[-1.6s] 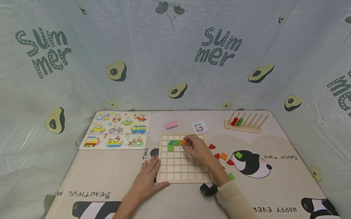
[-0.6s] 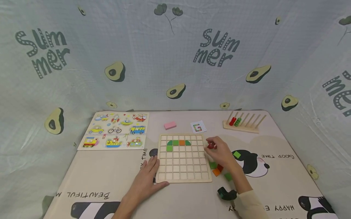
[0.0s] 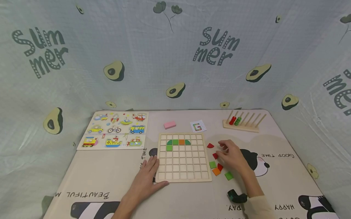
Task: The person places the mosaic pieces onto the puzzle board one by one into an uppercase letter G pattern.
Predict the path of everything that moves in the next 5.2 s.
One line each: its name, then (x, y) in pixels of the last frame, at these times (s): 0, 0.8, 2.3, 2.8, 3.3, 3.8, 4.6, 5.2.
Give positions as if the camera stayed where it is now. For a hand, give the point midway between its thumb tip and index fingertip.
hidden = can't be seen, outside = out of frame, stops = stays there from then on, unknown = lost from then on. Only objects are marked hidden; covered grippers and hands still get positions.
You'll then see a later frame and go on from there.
orange square tile: hidden (222, 154) (195, 145) (181, 148) (173, 152) (169, 153) stops
right hand: (215, 148) (218, 154) (193, 145) (180, 148) (170, 151) (167, 153) (170, 151) (180, 149)

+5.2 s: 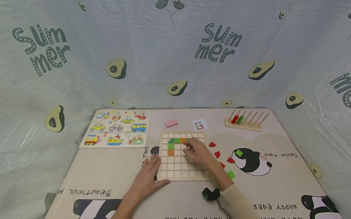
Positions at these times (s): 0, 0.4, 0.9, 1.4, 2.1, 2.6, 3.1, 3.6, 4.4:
green square tile: hidden hidden hidden hidden (214, 163) (214, 162) (211, 158) (197, 156) (179, 155)
right hand: (182, 148) (189, 148) (200, 150) (208, 156) (209, 163) (210, 163) (208, 159) (195, 156) (177, 155)

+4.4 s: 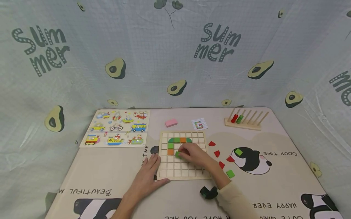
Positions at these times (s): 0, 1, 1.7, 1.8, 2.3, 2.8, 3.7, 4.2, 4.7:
green square tile: (178, 155) (170, 158) stops
red quarter-circle tile: (212, 144) (212, 144) (212, 144) (212, 144) (212, 144) (212, 143) (212, 143) (210, 140) (199, 143)
right hand: (176, 154) (168, 157) (174, 154) (175, 153) (185, 149) (198, 142) (208, 143) (207, 141) (198, 144)

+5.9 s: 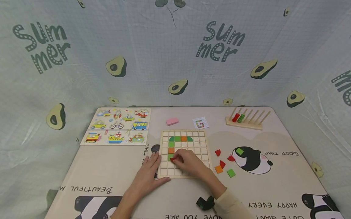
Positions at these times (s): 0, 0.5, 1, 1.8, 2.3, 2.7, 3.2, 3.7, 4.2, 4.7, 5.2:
right hand: (171, 161) (168, 164) (168, 165) (175, 160) (186, 155) (200, 149) (216, 145) (230, 146) (237, 148) stops

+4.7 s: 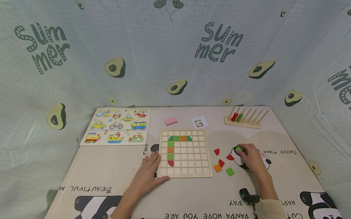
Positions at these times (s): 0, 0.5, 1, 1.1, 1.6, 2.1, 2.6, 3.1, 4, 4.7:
green square tile: (239, 149) (237, 148) (229, 144) (227, 143) (213, 144) (198, 149) (187, 155) (180, 161) (178, 163) (177, 163)
right hand: (236, 148) (235, 146) (227, 144) (224, 144) (210, 144) (196, 149) (185, 156) (177, 161) (175, 164) (187, 158)

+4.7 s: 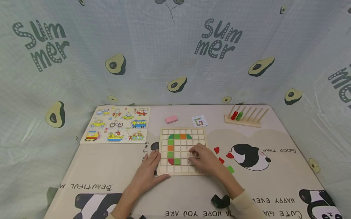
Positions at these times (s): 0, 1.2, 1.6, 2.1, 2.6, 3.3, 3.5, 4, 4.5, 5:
orange square tile: hidden hidden (218, 165) (218, 165) (215, 161) (198, 159) (194, 159) (187, 160) (184, 162) (184, 162)
right hand: (187, 156) (209, 161) (213, 164) (214, 166) (212, 161) (196, 160) (192, 160) (185, 160) (183, 161) (181, 162)

